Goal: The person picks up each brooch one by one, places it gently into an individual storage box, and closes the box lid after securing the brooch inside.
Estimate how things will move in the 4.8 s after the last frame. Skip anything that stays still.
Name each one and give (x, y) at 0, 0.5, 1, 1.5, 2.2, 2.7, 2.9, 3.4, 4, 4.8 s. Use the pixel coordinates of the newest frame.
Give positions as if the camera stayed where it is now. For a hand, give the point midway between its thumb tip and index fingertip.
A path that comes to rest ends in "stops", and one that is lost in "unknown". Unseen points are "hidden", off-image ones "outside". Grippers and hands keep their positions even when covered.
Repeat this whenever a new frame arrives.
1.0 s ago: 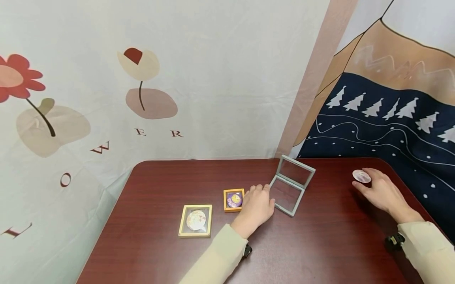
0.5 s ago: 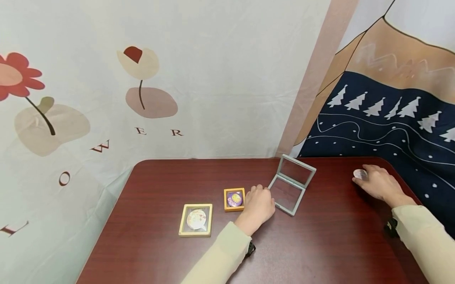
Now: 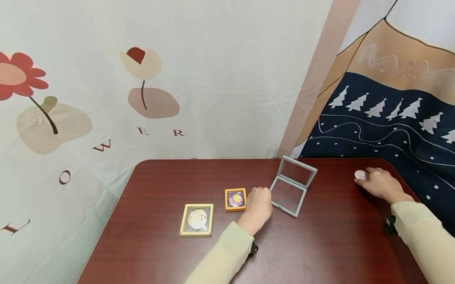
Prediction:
round pale pink brooch: (362, 175) (362, 175) (361, 172) (361, 170) (357, 172) (350, 175) (347, 175) (335, 178) (313, 186) (294, 200)
left hand: (262, 202) (263, 203) (262, 202) (262, 204) (265, 207) (267, 210) (267, 211) (268, 213) (269, 216) (270, 217)
right hand: (359, 176) (361, 176) (357, 172) (355, 170) (351, 172) (343, 174) (340, 175) (327, 179) (305, 187) (288, 200)

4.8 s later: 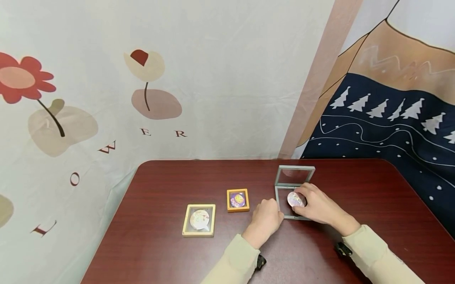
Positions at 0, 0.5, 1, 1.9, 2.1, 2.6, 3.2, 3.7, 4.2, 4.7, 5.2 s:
right hand: (289, 200) (288, 202) (291, 191) (306, 169) (308, 170) (309, 178) (311, 195) (310, 205) (308, 211) (308, 215) (310, 218)

